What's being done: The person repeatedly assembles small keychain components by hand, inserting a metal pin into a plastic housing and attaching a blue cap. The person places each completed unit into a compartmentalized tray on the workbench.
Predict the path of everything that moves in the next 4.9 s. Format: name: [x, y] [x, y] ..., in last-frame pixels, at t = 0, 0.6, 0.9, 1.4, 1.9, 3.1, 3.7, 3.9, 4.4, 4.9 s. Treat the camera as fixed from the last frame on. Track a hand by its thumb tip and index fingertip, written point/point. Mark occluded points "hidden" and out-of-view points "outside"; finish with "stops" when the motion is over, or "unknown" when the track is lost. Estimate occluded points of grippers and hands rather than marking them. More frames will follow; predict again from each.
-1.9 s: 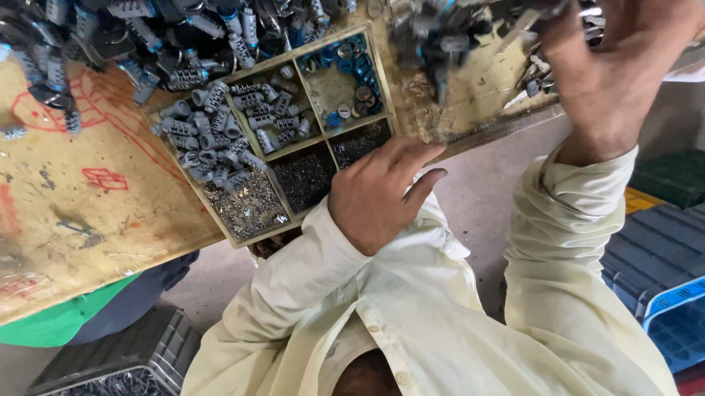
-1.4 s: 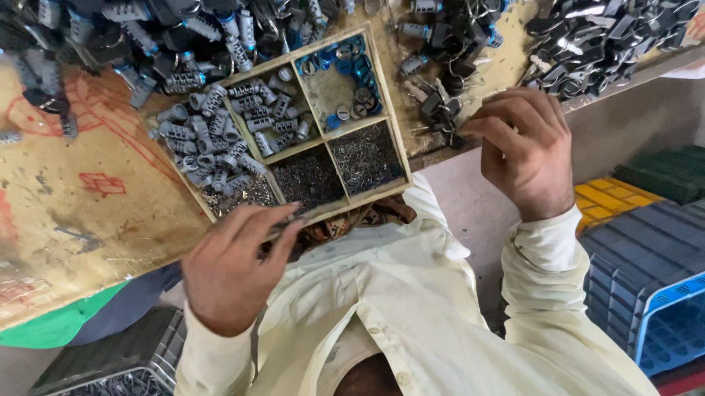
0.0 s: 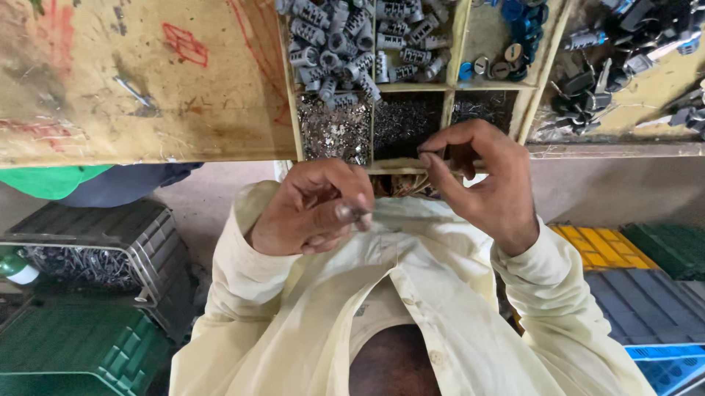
small metal lock insert: [355, 211] [435, 182] [435, 186] [429, 179] [427, 174] [462, 180] [476, 166] [474, 165] [389, 177] [391, 159]
left hand: [361, 207]/[373, 198] [421, 186]/[432, 173] [419, 186]/[428, 173] [415, 187]/[422, 167] [419, 185]/[422, 167] [451, 192]/[456, 175] [460, 170]/[475, 166] [456, 172]/[470, 162] [383, 182]/[387, 168] [383, 167]/[378, 152]
right hand: [430, 159]/[436, 147] [449, 188]/[448, 177] [451, 191]/[448, 181] [441, 181]/[451, 160] [475, 151]/[485, 143] [500, 155]/[505, 153] [481, 169]/[505, 172] [476, 169]/[502, 170] [412, 212]/[404, 175] [423, 137]/[450, 112]

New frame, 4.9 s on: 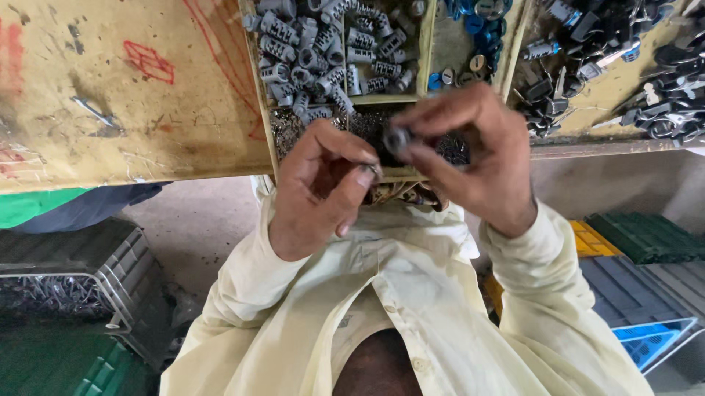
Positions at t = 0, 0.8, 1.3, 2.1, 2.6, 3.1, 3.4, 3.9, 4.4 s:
gray slotted lock cylinder: [397, 139] [403, 176] [410, 202] [426, 172] [424, 185] [431, 212] [466, 193] [544, 78] [535, 73]
blue round cap: hidden hidden hidden [441, 167] [429, 189] [439, 217] [477, 196] [562, 84] [551, 80]
small metal lock insert: [371, 168] [397, 176] hidden hidden hidden hidden hidden hidden hidden
left hand: [364, 177]/[358, 162] [396, 190]/[377, 173] [402, 212]/[412, 181] [419, 188]/[435, 154] [424, 199]/[436, 169] [445, 228]/[457, 204] [498, 209]/[512, 176] [601, 98]/[620, 65] [586, 88]/[601, 62]
right hand: [401, 145]/[425, 122] [423, 175]/[423, 175] [414, 203]/[420, 205] [459, 166]/[463, 156] [450, 194]/[455, 180] [465, 217]/[464, 198] [510, 184]/[501, 167] [587, 81]/[634, 70] [595, 94]/[620, 87]

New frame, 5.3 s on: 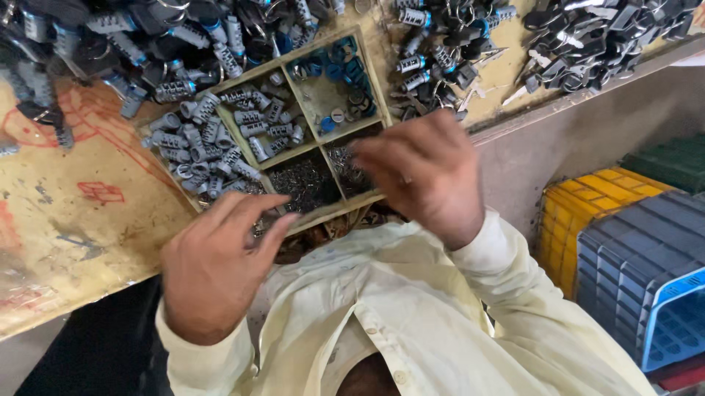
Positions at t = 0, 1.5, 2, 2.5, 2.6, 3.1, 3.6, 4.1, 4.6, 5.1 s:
small metal lock insert: hidden [248, 229] [265, 216] [310, 214] [286, 205] [321, 206] [323, 209] [319, 205] [323, 207] [312, 213]
left hand: [293, 223]/[280, 201] [249, 234]/[237, 226] [264, 230]/[256, 220] [295, 223]/[295, 203] [280, 213]/[275, 197] [305, 218]/[311, 199] [311, 219]/[312, 201] [304, 216]/[308, 196] [309, 218]/[311, 202] [309, 224]/[303, 218]
right hand: [363, 161]/[363, 147] [295, 203]/[287, 194] [317, 203]/[309, 193] [324, 209]/[322, 204] [322, 197]/[320, 192] [334, 205]/[334, 198] [333, 205]/[332, 202] [333, 201]/[334, 197] [335, 203]/[336, 200] [325, 200]/[328, 193]

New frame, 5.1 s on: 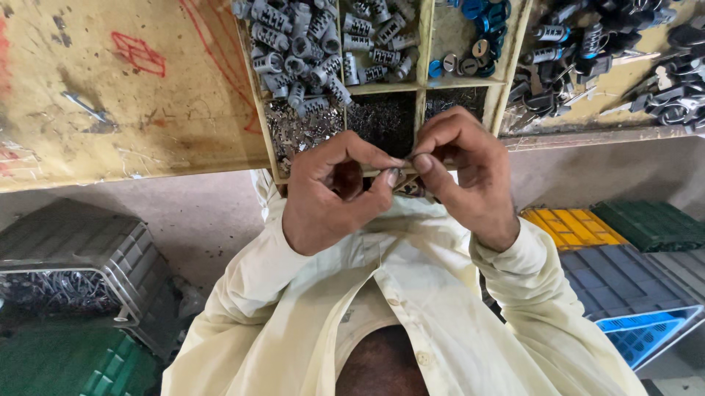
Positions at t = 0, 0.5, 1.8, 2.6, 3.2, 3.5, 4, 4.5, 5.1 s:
small metal lock insert: [398, 168] [400, 161] [405, 164] [450, 169] [440, 161] [428, 169] [415, 169] [377, 169] [367, 165]
left hand: [390, 179]/[387, 170] [390, 171]/[389, 157] [399, 173]/[403, 157] [434, 176]/[443, 170] [423, 166]/[439, 160] [424, 178]/[421, 166] [408, 180]/[403, 163] [369, 189]/[370, 171] [362, 179]/[367, 159]
right hand: [418, 158]/[425, 152] [415, 162]/[418, 152] [449, 135]/[457, 131] [464, 172]/[480, 166] [444, 166]/[465, 165] [434, 173]/[455, 170] [421, 176]/[443, 168] [400, 185]/[385, 174] [382, 170]/[386, 158]

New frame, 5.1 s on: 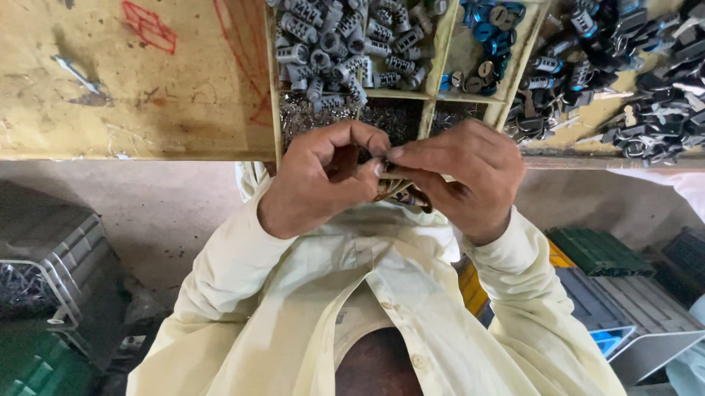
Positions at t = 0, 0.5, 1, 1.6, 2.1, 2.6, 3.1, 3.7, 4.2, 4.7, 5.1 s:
gray slotted lock cylinder: hidden hidden [427, 105] [420, 186] [407, 169] [429, 192] [418, 174] [430, 178] [464, 258] [525, 141] [530, 141]
blue round cap: hidden hidden hidden hidden hidden hidden [493, 56] [430, 182] [472, 264] [542, 145] [546, 145]
small metal lock insert: [383, 162] [362, 165] [374, 165] [404, 182] [398, 170] hidden hidden hidden hidden hidden hidden
left hand: [377, 175]/[383, 156] [362, 171]/[368, 157] [371, 176]/[367, 158] [393, 195]/[386, 180] [396, 188]/[380, 169] [410, 209]/[427, 177] [403, 195]/[418, 161] [413, 190]/[431, 160] [453, 268]/[478, 238] [526, 155]/[540, 129] [527, 155]/[538, 135]
right hand: [396, 169]/[406, 155] [380, 180]/[374, 157] [426, 113]/[453, 80] [422, 184]/[434, 164] [420, 170]/[422, 159] [410, 201]/[436, 199] [497, 65]/[510, 63] [435, 192]/[448, 174] [472, 258]/[469, 236] [524, 159]/[552, 152] [529, 166]/[545, 160]

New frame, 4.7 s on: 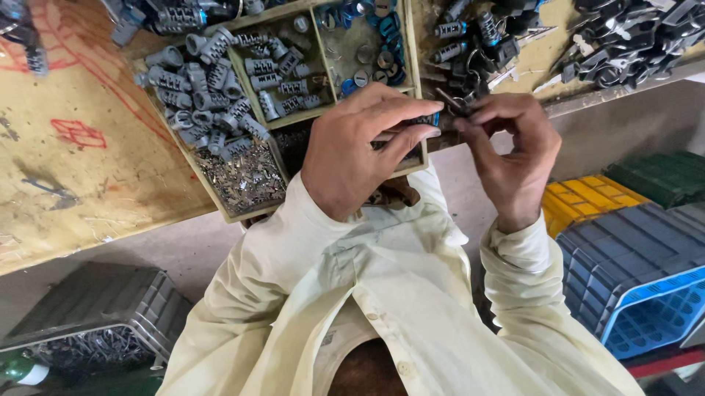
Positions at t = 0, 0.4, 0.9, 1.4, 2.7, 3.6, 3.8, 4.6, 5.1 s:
gray slotted lock cylinder: [419, 121] [428, 117] [425, 132] [466, 117] [417, 126] [417, 126] [417, 126] [417, 126] hidden
blue round cap: [435, 120] [444, 117] [442, 132] [478, 108] [425, 124] [425, 124] [425, 124] [425, 124] hidden
black-headed keys on ring: [460, 107] [464, 118] [457, 127] [487, 98] [443, 123] [443, 123] [443, 123] [443, 123] hidden
small metal lock insert: hidden hidden hidden hidden [279, 188] [320, 196] stops
left hand: [432, 133]/[435, 101] [434, 131]/[440, 105] [439, 139]/[434, 116] [425, 179]/[430, 148] [267, 205]/[271, 187] [299, 207]/[306, 191] [305, 206]/[312, 183] [304, 214]/[305, 198] [312, 210]/[318, 193]
right hand: [460, 124]/[483, 109] [470, 129]/[477, 120] [463, 127]/[480, 122] [498, 113]/[495, 105] [325, 171]/[312, 162] [333, 199]/[340, 193] [346, 189]/[341, 186] [336, 203]/[344, 196] [371, 145]/[370, 134]

